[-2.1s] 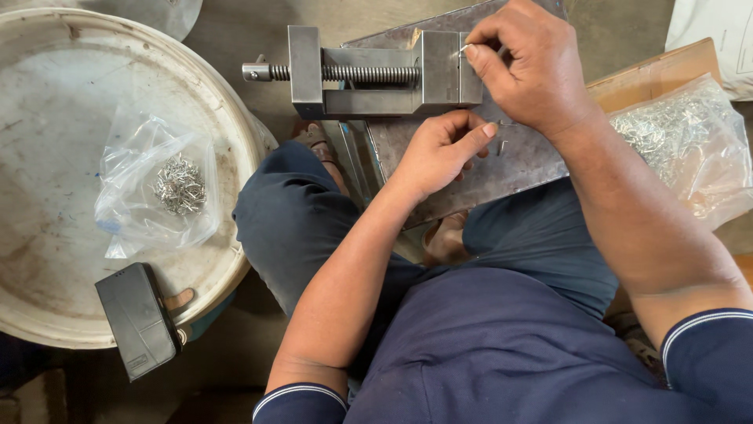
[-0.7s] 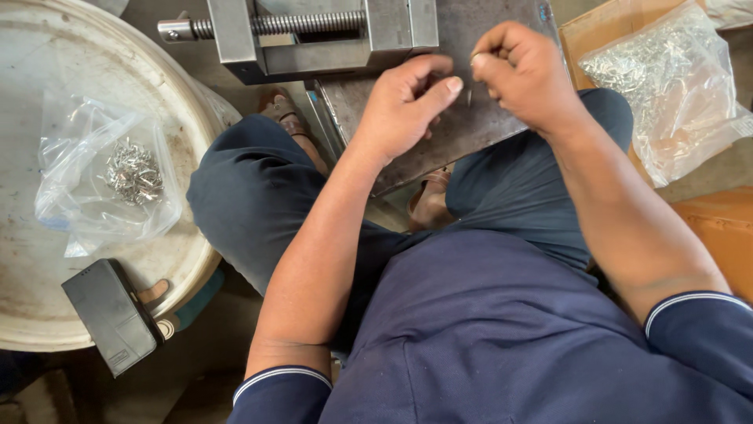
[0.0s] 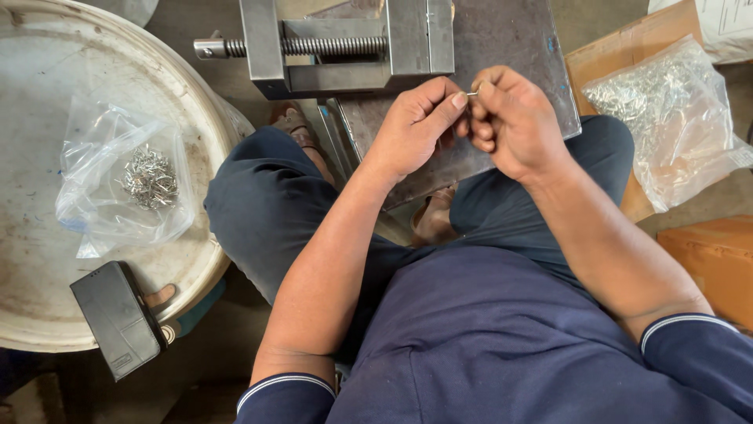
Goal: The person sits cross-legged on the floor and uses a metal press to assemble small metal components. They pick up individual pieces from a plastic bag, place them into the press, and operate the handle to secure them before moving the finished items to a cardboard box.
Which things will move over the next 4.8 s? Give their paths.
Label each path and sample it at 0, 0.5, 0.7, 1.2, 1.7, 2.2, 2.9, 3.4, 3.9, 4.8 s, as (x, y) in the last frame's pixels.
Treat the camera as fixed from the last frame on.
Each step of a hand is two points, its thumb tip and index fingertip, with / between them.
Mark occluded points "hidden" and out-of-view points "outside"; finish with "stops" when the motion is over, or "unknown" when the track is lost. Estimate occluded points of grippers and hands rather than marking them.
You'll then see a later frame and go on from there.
small metal pin: (471, 94) (446, 19) (441, 17) (438, 19) (434, 21) (431, 24) hidden hidden hidden hidden
small metal pin: (481, 122) (481, 122) (481, 122) (481, 122) (479, 121) (475, 98) (443, 13) (443, 33) hidden hidden
left hand: (462, 94)/(464, 112) (471, 100)/(466, 119) (472, 101)/(468, 119) (458, 99)/(461, 112) (458, 97)/(460, 109) (473, 111)/(474, 124) (472, 111)/(466, 126) (472, 118)/(466, 128) (367, 104)/(365, 99) (354, 110)/(349, 102)
right hand: (488, 87)/(483, 95) (465, 18)/(469, 15) (453, 15)/(457, 14) (496, 71)/(495, 63) (480, 121)/(487, 107) (479, 100)/(485, 92) (455, 14)/(459, 9) (511, 50)/(506, 38) (639, 180)/(635, 180) (565, 178)/(582, 166)

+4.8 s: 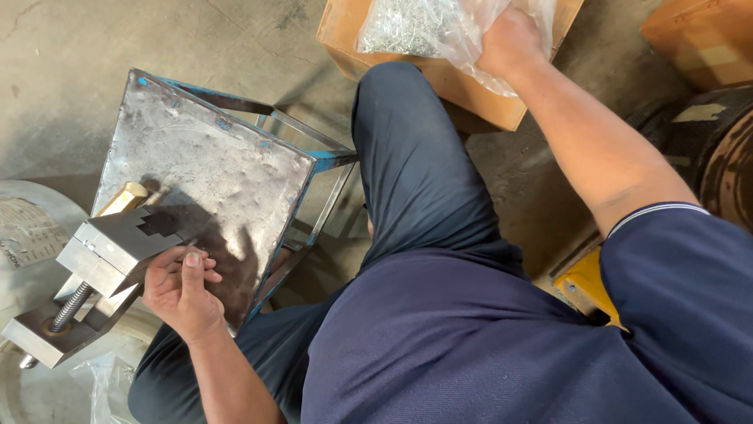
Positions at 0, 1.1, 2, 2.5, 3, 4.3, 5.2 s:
handful of metal pins: hidden (508, 26) (431, 4) (193, 195) (201, 223) (155, 265) (155, 265)
left hand: (193, 253)/(188, 250) (199, 251)/(192, 248) (223, 220)/(214, 224) (214, 243)/(205, 241) (202, 255)/(194, 244) (189, 248)/(204, 234) (181, 242)/(191, 233)
right hand: (479, 54)/(488, 23) outside/(501, 11) outside/(445, 1) (195, 193)/(211, 177) (190, 186)/(206, 188) (117, 218)/(112, 217) (247, 182)/(243, 177)

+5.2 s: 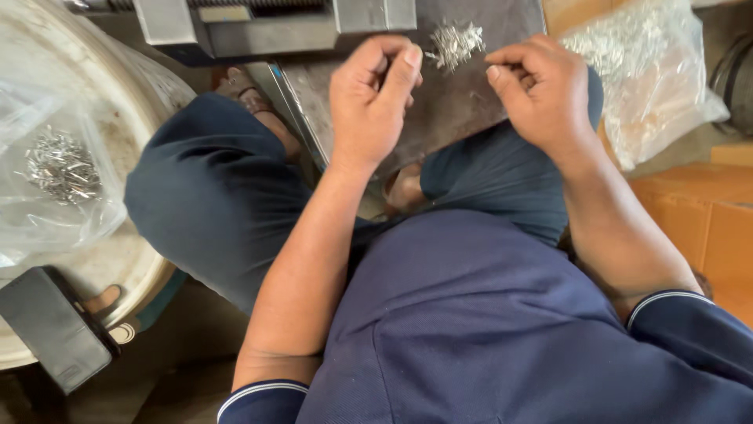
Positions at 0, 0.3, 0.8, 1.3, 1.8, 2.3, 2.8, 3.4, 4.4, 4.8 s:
handful of metal pins: (455, 44) (455, 44) (455, 44) (455, 44) (455, 44) (455, 44) (455, 44) hidden (461, 66) (463, 45)
small metal pin: (480, 105) (480, 105) (463, 85) (447, 65) (426, 18) outside outside hidden hidden hidden
left hand: (414, 53)/(418, 55) (420, 58)/(421, 60) (429, 65)/(427, 66) (434, 67)/(442, 83) (428, 64)/(437, 78) (439, 69)/(444, 75) (430, 62)/(438, 64) (432, 66)/(441, 63) (422, 61)/(426, 59) (430, 76)/(425, 68)
right hand: (497, 66)/(496, 58) (493, 102)/(495, 95) (474, 98)/(484, 96) (460, 55)/(459, 64) outside outside (426, 30)/outside (413, 55)/outside (459, 88)/(472, 35) (472, 49)/(477, 34)

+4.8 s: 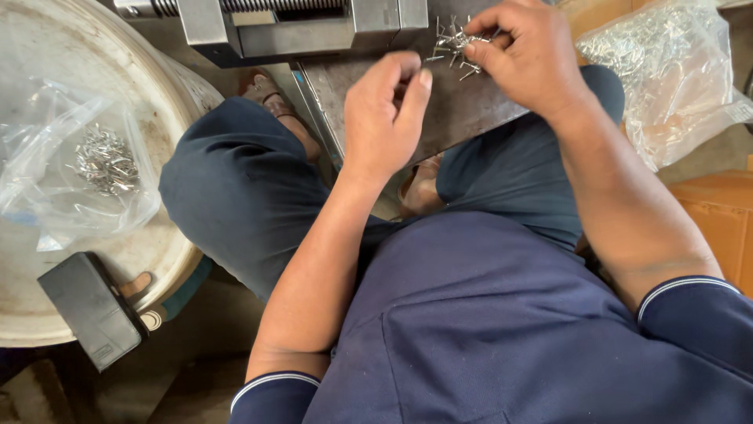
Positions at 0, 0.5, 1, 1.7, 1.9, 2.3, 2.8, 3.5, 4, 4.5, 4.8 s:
small metal pin: hidden hidden hidden (428, 68) (426, 75) (419, 26) outside hidden hidden hidden hidden
left hand: (426, 73)/(421, 66) (431, 62)/(435, 48) (343, 69)/(434, 60) (416, 73)/(432, 89) (412, 75)/(422, 94) (370, 65)/(392, 81) (299, 67)/(365, 54) (278, 77)/(355, 38) (263, 78)/(347, 35) (261, 78)/(358, 28) (274, 68)/(375, 17)
right hand: (471, 48)/(475, 33) (487, 39)/(483, 31) (439, 100)/(436, 81) (437, 72)/(441, 62) (432, 78)/(433, 58) (440, 6)/outside outside outside (432, 61)/(434, 28) (391, 118)/(382, 101) (398, 120)/(384, 109)

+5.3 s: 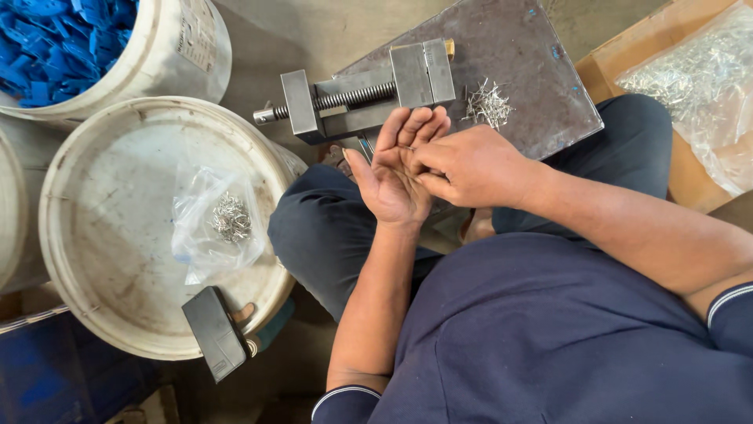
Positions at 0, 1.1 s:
left hand: (342, 153)/(406, 113) (375, 139)/(412, 124)
right hand: (420, 181)/(417, 170) (423, 152)/(418, 143)

